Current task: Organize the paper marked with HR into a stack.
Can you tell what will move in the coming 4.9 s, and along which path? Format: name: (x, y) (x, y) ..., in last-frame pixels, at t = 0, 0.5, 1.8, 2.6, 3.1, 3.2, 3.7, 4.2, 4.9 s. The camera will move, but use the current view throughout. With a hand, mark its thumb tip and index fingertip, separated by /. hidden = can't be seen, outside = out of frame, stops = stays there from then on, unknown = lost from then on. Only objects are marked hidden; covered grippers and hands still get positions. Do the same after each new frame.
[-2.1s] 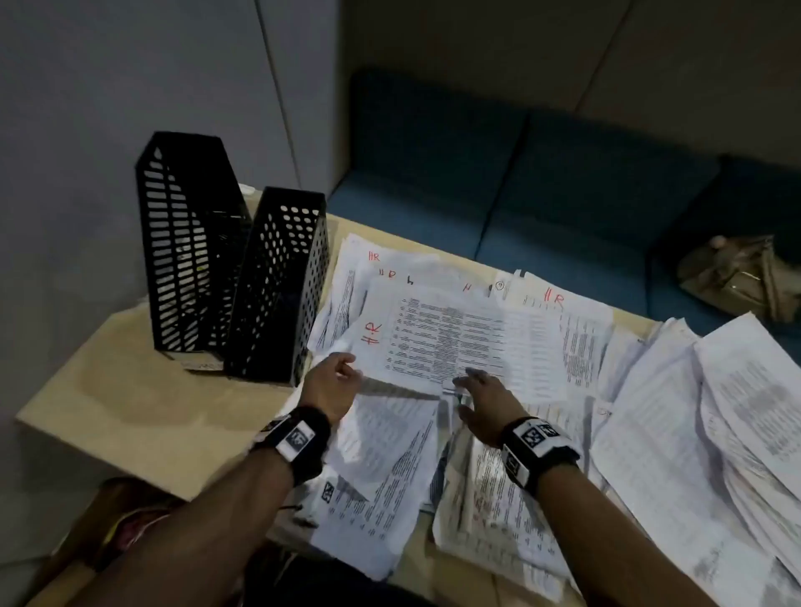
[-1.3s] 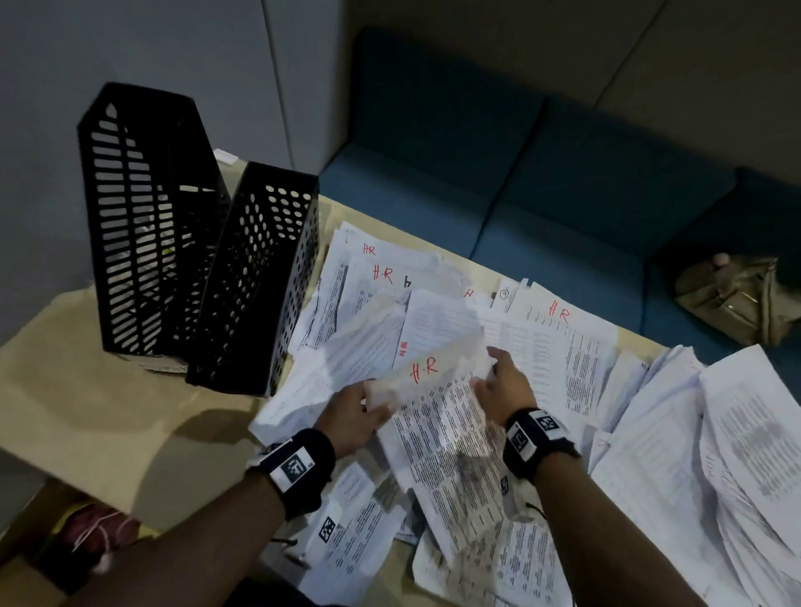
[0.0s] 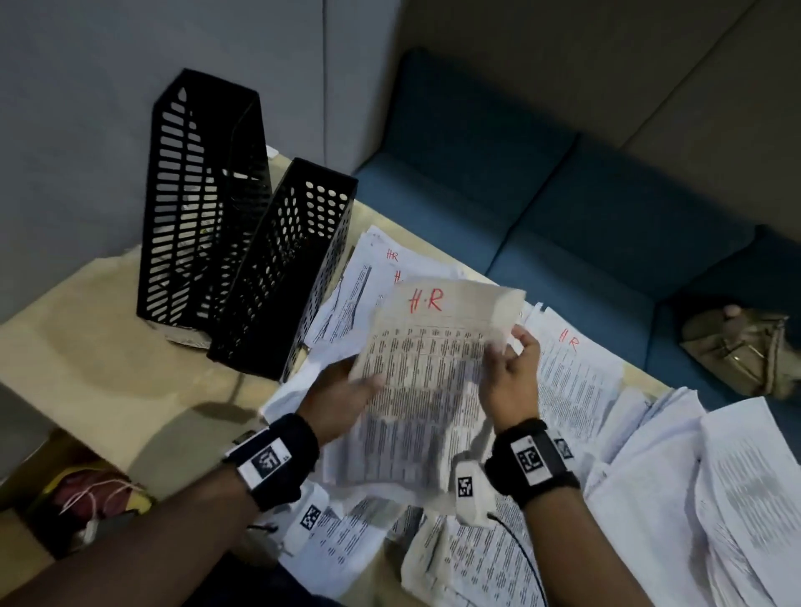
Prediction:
stack of HR papers: (419, 394) (495, 444) (443, 474) (449, 461) (396, 439) (402, 446) (381, 440) (365, 478) (360, 482)
left hand: (388, 371)/(390, 367) (347, 400)/(326, 340) (348, 443)/(353, 444) (355, 416)/(361, 399) (378, 408)/(388, 374) (375, 415)/(390, 386) (376, 381)/(379, 337) (358, 398)/(372, 377) (354, 374)/(360, 374)
right hand: (491, 339)/(504, 330) (543, 449)/(535, 458) (496, 481)/(491, 500) (496, 463)/(489, 478) (455, 421)/(471, 410) (477, 400)/(500, 395) (462, 373)/(462, 376) (431, 403)/(464, 361) (429, 399)/(427, 367)

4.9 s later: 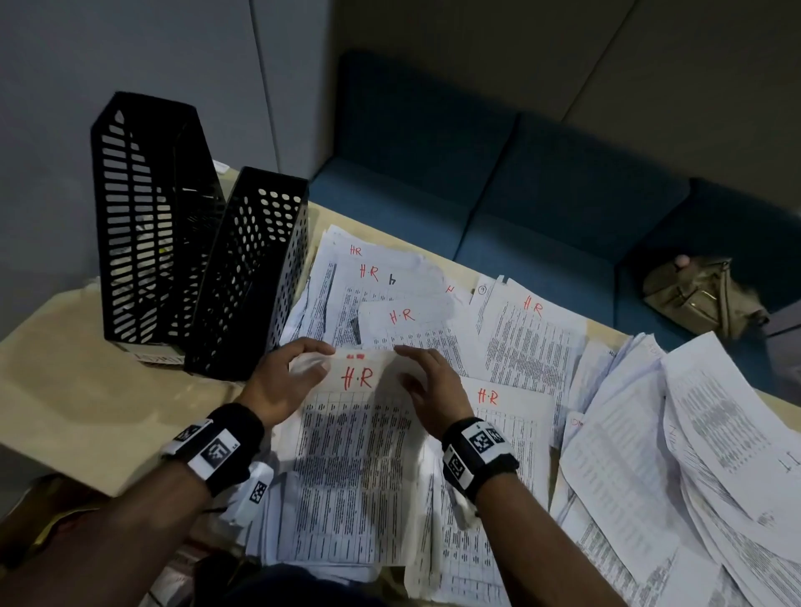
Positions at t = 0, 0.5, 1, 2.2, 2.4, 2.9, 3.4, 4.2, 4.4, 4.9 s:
stack of HR papers: (348, 461) (357, 439) (366, 447) (465, 449) (460, 453) (475, 448) (409, 414) (386, 474) (381, 484) (391, 462)
left hand: (327, 361)/(333, 359) (321, 364)/(320, 357) (338, 379)/(335, 319) (333, 438)/(311, 411) (337, 438)/(323, 436) (320, 344)/(320, 340) (361, 366)/(337, 344) (383, 381)/(392, 368) (382, 388)/(383, 371) (349, 355)/(350, 341)
right hand: (404, 375)/(398, 345) (422, 373)/(447, 358) (428, 370)/(475, 335) (501, 460)/(502, 461) (494, 460)/(496, 461) (517, 456)/(520, 453) (465, 443)/(452, 431) (445, 392)/(487, 363) (429, 396)/(438, 386) (430, 442)/(436, 433)

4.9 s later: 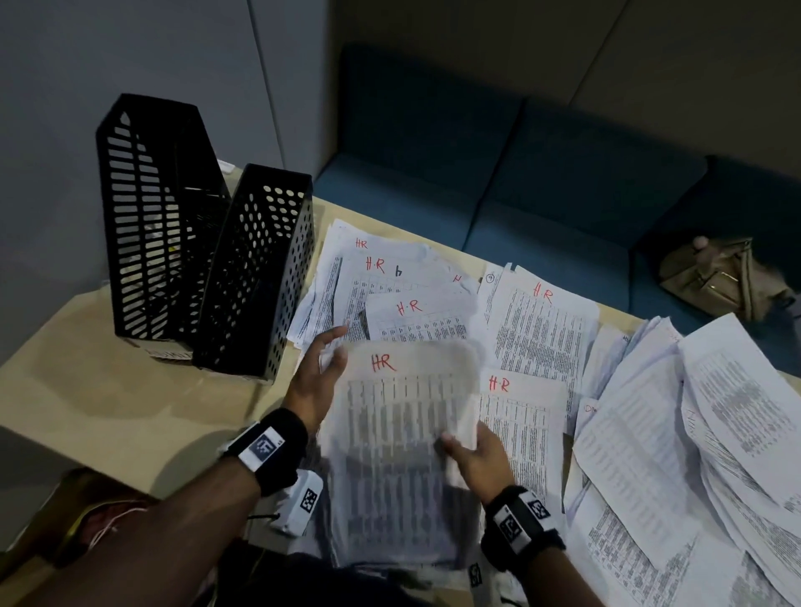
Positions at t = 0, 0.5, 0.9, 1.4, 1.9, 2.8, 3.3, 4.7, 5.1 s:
stack of HR papers: (400, 451) (516, 417) (537, 429) (509, 439) (493, 444) (415, 446) (397, 472) (349, 431) (398, 431)
printed sheets marked HR: hidden (350, 462) (357, 466) (361, 467) (411, 374) hidden hidden hidden hidden
printed sheets marked HR: (519, 451) (519, 451) (519, 451) (519, 451) (519, 451) (519, 451) (519, 451) (454, 357) hidden
left hand: (355, 345)/(356, 332) (327, 418)/(299, 378) (328, 421)/(312, 400) (339, 409)/(332, 392) (382, 328)/(376, 319) (395, 403)/(379, 338) (397, 393)/(392, 352) (337, 370)/(331, 381) (345, 350)/(342, 357)
right hand: (440, 431)/(446, 421) (554, 425)/(558, 424) (586, 435)/(592, 430) (555, 433)/(559, 435) (528, 417)/(540, 417) (483, 381)/(516, 355) (459, 379)/(461, 381) (516, 324)/(519, 322) (443, 383)/(457, 376)

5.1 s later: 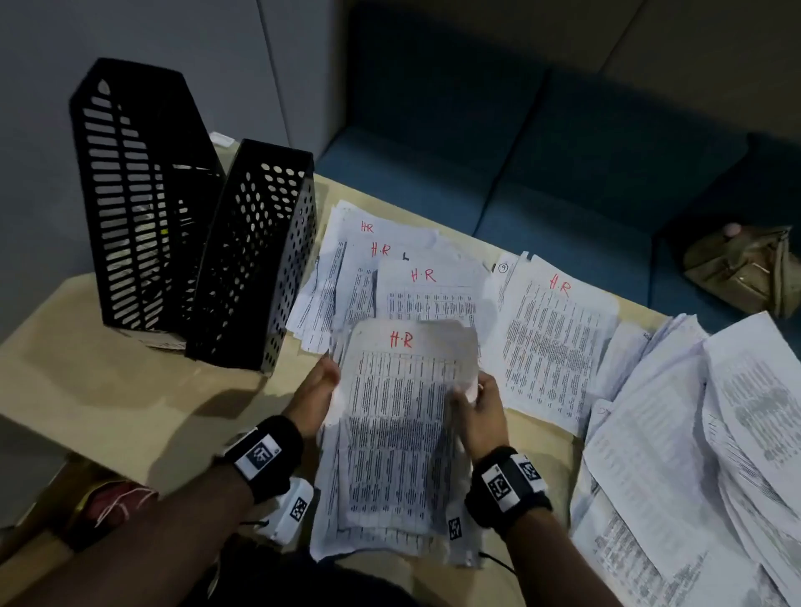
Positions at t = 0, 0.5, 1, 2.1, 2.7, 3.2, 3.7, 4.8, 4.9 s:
stack of HR papers: (400, 432) (457, 424) (504, 404) (499, 429) (439, 453) (431, 452) (420, 470) (380, 444) (379, 432)
printed sheets marked HR: (411, 298) (411, 298) (422, 318) (454, 284) hidden hidden hidden hidden hidden
printed sheets marked HR: (548, 344) (548, 344) (548, 344) (548, 344) (548, 344) (548, 344) (548, 344) (547, 332) (537, 328)
left hand: (345, 348)/(345, 350) (411, 345)/(408, 349) (412, 356)/(386, 340) (372, 286)/(355, 244) (385, 430)/(382, 431) (425, 368)/(409, 339) (407, 378)/(415, 316) (337, 396)/(334, 383) (335, 385)/(327, 375)
right hand: (450, 382)/(465, 374) (495, 407)/(507, 409) (540, 401)/(546, 418) (522, 391)/(522, 412) (485, 416)/(490, 408) (482, 437)/(488, 415) (479, 390)/(505, 361) (475, 364)/(492, 331) (483, 372)/(492, 340)

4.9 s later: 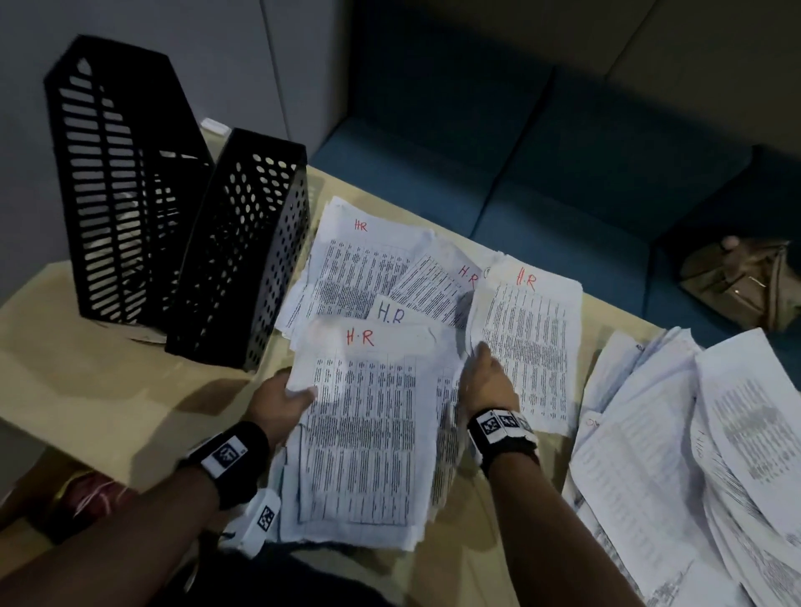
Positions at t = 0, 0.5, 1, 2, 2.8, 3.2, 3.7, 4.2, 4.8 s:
stack of HR papers: (363, 436) (384, 404) (379, 444) (351, 448) (356, 435) (340, 472) (376, 437) (415, 424) (491, 420)
printed sheets marked H.R. in blue and red: (419, 303) (419, 303) (419, 303) (426, 335) (498, 238) (406, 379) hidden hidden hidden
printed sheets marked HR: (344, 269) (344, 269) (344, 269) (344, 269) (344, 269) (344, 269) (344, 269) (344, 269) (379, 282)
left hand: (320, 385)/(313, 375) (346, 362)/(328, 349) (354, 396)/(351, 375) (315, 386)/(311, 371) (312, 374)/(311, 367) (322, 365)/(321, 365) (348, 367)/(318, 356) (357, 332)/(354, 334) (343, 327)/(315, 297)
right hand: (472, 378)/(483, 346) (335, 468)/(326, 429) (438, 347)/(452, 325) (477, 321)/(488, 335) (560, 253)/(563, 265) (472, 357)/(482, 354) (424, 387)/(450, 371) (458, 400)/(462, 391) (536, 402)/(543, 405)

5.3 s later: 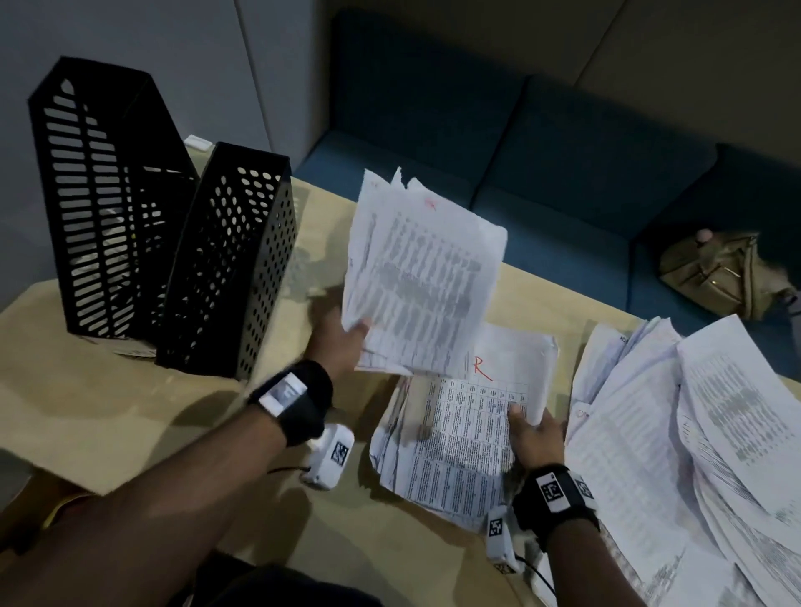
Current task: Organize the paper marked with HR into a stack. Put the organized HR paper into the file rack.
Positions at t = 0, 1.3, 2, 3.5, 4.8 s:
stack of HR papers: (469, 432) (381, 446) (379, 469) (402, 340) (144, 239)
left hand: (368, 314)/(360, 305) (367, 368)/(331, 327) (382, 361)/(386, 341) (340, 296)/(330, 274) (34, 256)/(11, 246)
right hand: (512, 404)/(515, 407) (428, 431)/(456, 379) (442, 385)/(461, 354) (460, 354)/(476, 341) (281, 296)/(294, 261)

